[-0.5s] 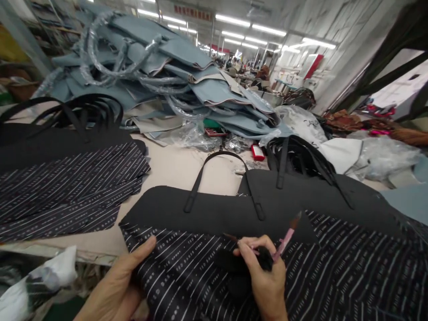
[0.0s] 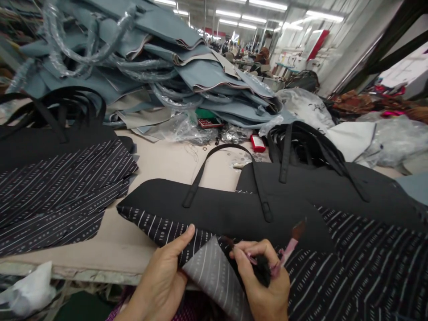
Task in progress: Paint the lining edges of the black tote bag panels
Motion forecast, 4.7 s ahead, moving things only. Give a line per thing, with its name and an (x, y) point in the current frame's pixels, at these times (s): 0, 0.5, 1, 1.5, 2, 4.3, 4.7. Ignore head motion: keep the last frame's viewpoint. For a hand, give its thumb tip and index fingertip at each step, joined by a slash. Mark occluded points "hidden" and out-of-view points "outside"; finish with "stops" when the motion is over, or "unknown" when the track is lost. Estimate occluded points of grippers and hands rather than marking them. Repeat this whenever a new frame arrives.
pink brush tool with black cloth: (265, 266) (273, 273) (269, 272) (265, 275) (277, 275) (375, 294) (260, 287)
black tote panel with striped lining: (217, 236) (215, 240) (212, 242) (210, 246) (212, 247) (50, 174) (50, 174)
right hand: (239, 252)/(246, 260) (247, 250)/(254, 267) (245, 250)/(251, 268) (242, 252)/(248, 269) (252, 252)/(259, 271) (328, 262)/(330, 285) (230, 275)/(240, 287)

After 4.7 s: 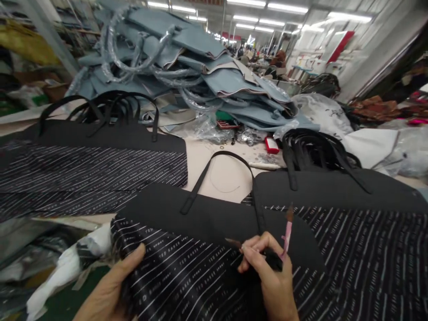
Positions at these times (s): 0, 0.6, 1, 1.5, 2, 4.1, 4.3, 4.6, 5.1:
pink brush tool with black cloth: (272, 259) (264, 270) (263, 275) (260, 275) (257, 278) (346, 223) (327, 174) (305, 158) (298, 181)
black tote panel with striped lining: hidden (218, 244) (218, 247) (216, 247) (216, 248) hidden (113, 161) stops
black tote panel with striped lining: (348, 227) (348, 227) (348, 227) (348, 227) (348, 227) (348, 227) (348, 227) (341, 222) (258, 239)
right hand: (247, 247)/(254, 259) (240, 256)/(247, 268) (239, 258)/(247, 271) (238, 256)/(245, 273) (234, 260)/(240, 274) (314, 205)/(319, 221) (302, 165)/(309, 176) (286, 152)/(294, 161) (272, 174)/(283, 183)

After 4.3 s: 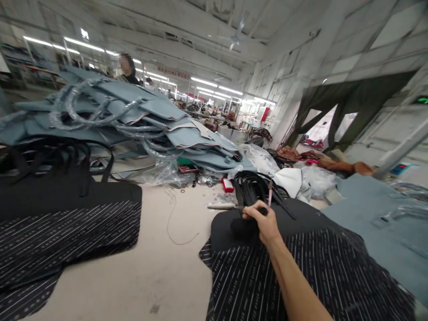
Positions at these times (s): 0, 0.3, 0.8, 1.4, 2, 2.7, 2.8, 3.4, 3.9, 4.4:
pink brush tool with black cloth: (261, 211) (247, 199) (233, 226) outside outside outside outside outside outside outside
black tote panel with striped lining: (298, 254) (292, 251) (225, 299) outside outside outside outside outside outside outside
right hand: (244, 206)/(251, 214) (234, 194)/(241, 202) (214, 222)/(224, 228) (203, 311)/outside (212, 311)/outside (208, 319)/outside (208, 318)/outside outside (215, 320)/outside outside

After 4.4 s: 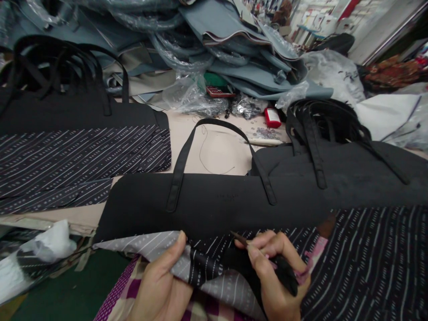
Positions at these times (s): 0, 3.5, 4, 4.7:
pink brush tool with black cloth: (285, 272) (276, 236) (283, 250) (257, 242)
black tote panel with striped lining: (214, 239) (46, 131) stops
black tote panel with striped lining: (366, 216) hidden (200, 237) (202, 228)
right hand: (254, 248)/(264, 268) (242, 225)/(249, 224) (247, 234)/(256, 247) (225, 228)/(233, 239)

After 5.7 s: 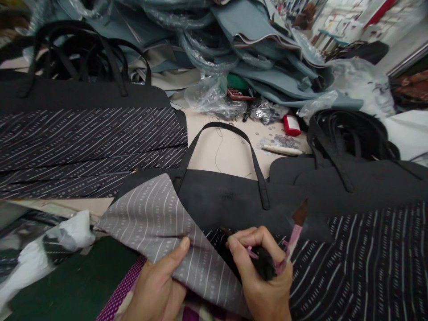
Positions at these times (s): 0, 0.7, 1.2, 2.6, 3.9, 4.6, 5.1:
pink brush tool with black cloth: (265, 260) (285, 261) (275, 260) (364, 154) (285, 269) (286, 276) (289, 281)
black tote panel with striped lining: (214, 234) (213, 231) (215, 231) (65, 143) stops
black tote panel with striped lining: (364, 216) (364, 216) (364, 216) (360, 224) (217, 238) (217, 243) (217, 245)
right hand: (234, 240)/(240, 255) (251, 241)/(258, 258) (244, 239)/(251, 257) (337, 144)/(341, 156) (250, 249)/(258, 265) (253, 252)/(260, 272) (254, 255)/(264, 277)

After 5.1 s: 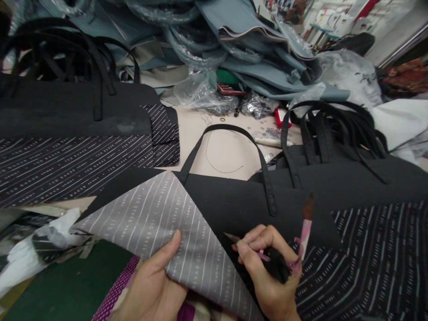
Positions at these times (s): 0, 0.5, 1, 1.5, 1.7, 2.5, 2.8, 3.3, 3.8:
pink brush tool with black cloth: (276, 263) (266, 268) (257, 270) (272, 272) (269, 273) (279, 278) (276, 278) (258, 271) (274, 275)
left hand: (188, 233)/(192, 221) (191, 234)/(195, 224) (190, 235)/(196, 224) (186, 237)/(191, 224) (186, 237)/(190, 223) (185, 235)/(192, 222) (182, 236)/(188, 223) (186, 234)/(192, 224) (178, 233)/(190, 220)
right hand: (244, 242)/(253, 262) (236, 248)/(246, 267) (231, 250)/(236, 263) (240, 248)/(249, 268) (238, 249)/(248, 269) (247, 252)/(253, 272) (243, 251)/(254, 273) (232, 249)/(238, 266) (241, 249)/(250, 270)

